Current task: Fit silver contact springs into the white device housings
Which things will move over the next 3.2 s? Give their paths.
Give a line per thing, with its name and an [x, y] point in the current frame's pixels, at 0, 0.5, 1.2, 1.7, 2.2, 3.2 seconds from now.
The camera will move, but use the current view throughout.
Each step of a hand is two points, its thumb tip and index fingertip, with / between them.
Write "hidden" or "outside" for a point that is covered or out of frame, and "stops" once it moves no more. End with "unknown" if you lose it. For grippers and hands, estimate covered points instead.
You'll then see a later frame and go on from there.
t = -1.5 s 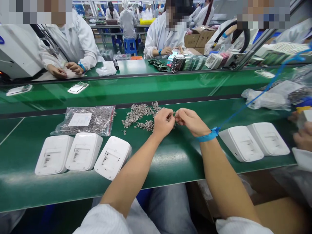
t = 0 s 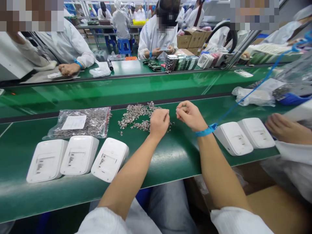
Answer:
white device housing: [234, 138] [234, 138] [233, 138] [193, 150] [186, 152] [185, 152]
left hand: [167, 112]/[169, 113] [177, 120]/[181, 115] [183, 136]/[184, 136] [185, 140]/[187, 135] [178, 135]/[182, 134] [180, 139]/[183, 137]
right hand: [174, 110]/[178, 109] [178, 132]/[177, 134] [232, 135]/[228, 135] [199, 136]/[196, 137] [184, 139]/[183, 141] [186, 147]/[182, 143]

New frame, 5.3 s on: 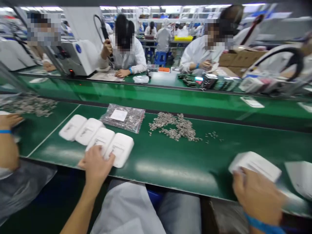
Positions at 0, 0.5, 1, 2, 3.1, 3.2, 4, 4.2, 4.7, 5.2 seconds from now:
white device housing: [120, 149] [113, 142] stops
white device housing: [254, 168] [216, 173] [212, 171] [205, 170] stops
left hand: [108, 153]/[100, 148] [204, 153]/[209, 147] [202, 157]/[206, 151] [201, 154]/[200, 156] [201, 158]/[197, 154] stops
right hand: [235, 171]/[234, 165] [229, 139]/[226, 136] [228, 139]/[220, 137] [207, 158]/[203, 160] [211, 168]/[204, 164] [210, 167]/[204, 163] [212, 167]/[205, 163] [212, 167]/[205, 162] [211, 167]/[206, 164] [213, 168]/[207, 166]

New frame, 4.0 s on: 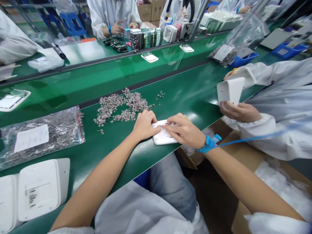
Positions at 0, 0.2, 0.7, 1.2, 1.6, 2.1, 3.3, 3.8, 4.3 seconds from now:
white device housing: [165, 133] [165, 132] [165, 133] [165, 133] [165, 132] [165, 132] [169, 133] [81, 162] [88, 156]
white device housing: [230, 91] [230, 91] [230, 91] [230, 91] [230, 91] [230, 91] [230, 91] [192, 118] [175, 118]
left hand: [158, 126]/[154, 124] [158, 126]/[154, 124] [158, 126]/[155, 124] [158, 126]/[154, 125] [158, 126]/[155, 125] [159, 126]/[155, 125] [156, 131]/[151, 130] [121, 145]/[117, 147] [162, 122]/[161, 118]
right hand: [168, 130]/[162, 128] [168, 129]/[162, 128] [167, 129]/[163, 129] [169, 129]/[165, 131] [168, 129]/[166, 131] [168, 130]/[165, 130] [187, 110]/[183, 108] [177, 113]/[178, 118] [160, 103]/[160, 104]

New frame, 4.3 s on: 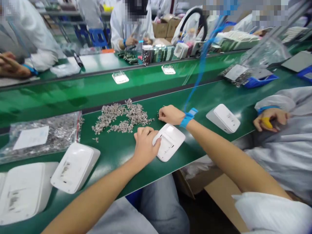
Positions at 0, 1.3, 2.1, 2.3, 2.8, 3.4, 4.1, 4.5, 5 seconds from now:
white device housing: [169, 142] [167, 146] [162, 145] [163, 145] [164, 145] [164, 144] [165, 143] [154, 159] [108, 174]
left hand: [159, 139]/[159, 135] [152, 140]/[152, 141] [153, 139]/[152, 141] [153, 139]/[153, 141] [154, 139]/[153, 141] [154, 138]/[153, 142] [154, 138]/[153, 142] [132, 162]/[134, 156] [88, 185]/[71, 179]
right hand: [161, 118]/[161, 119] [160, 135]/[164, 138] [161, 144]/[158, 144] [162, 144]/[156, 143] [161, 143]/[157, 144] [162, 144]/[157, 144] [164, 142]/[160, 142] [182, 121]/[179, 120] [185, 120]/[183, 120]

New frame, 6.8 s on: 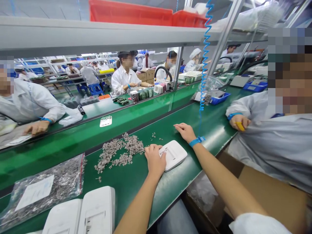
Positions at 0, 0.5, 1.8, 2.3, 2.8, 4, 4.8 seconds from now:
white device housing: [172, 155] [172, 157] [170, 158] [169, 157] [169, 163] stops
left hand: [163, 153]/[163, 148] [160, 153]/[164, 148] [157, 156]/[161, 150] [157, 155]/[160, 151] [158, 154]/[160, 152] [162, 156]/[162, 154] [162, 155]/[161, 156]
right hand: [176, 126]/[174, 126] [177, 125]/[176, 125] [180, 131]/[179, 132] [181, 140]/[180, 142] [164, 154]/[164, 155] [168, 158]/[165, 159] [168, 158]/[166, 160]

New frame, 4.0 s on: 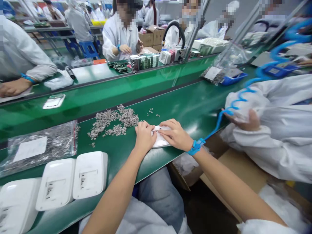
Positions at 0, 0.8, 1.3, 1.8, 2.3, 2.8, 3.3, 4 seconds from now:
white device housing: [161, 137] [159, 136] [167, 138] [129, 165] [115, 166] [101, 171] [85, 180] hidden
left hand: [155, 131]/[156, 129] [155, 130]/[154, 131] [157, 133]/[155, 133] [120, 173]/[119, 177] [106, 174]/[94, 170] [78, 197]/[64, 192] [167, 131]/[167, 131] [148, 109]/[149, 108]
right hand: [161, 133]/[157, 133] [161, 133]/[158, 135] [162, 136]/[157, 135] [184, 194]/[174, 187] [156, 116]/[156, 117] unknown

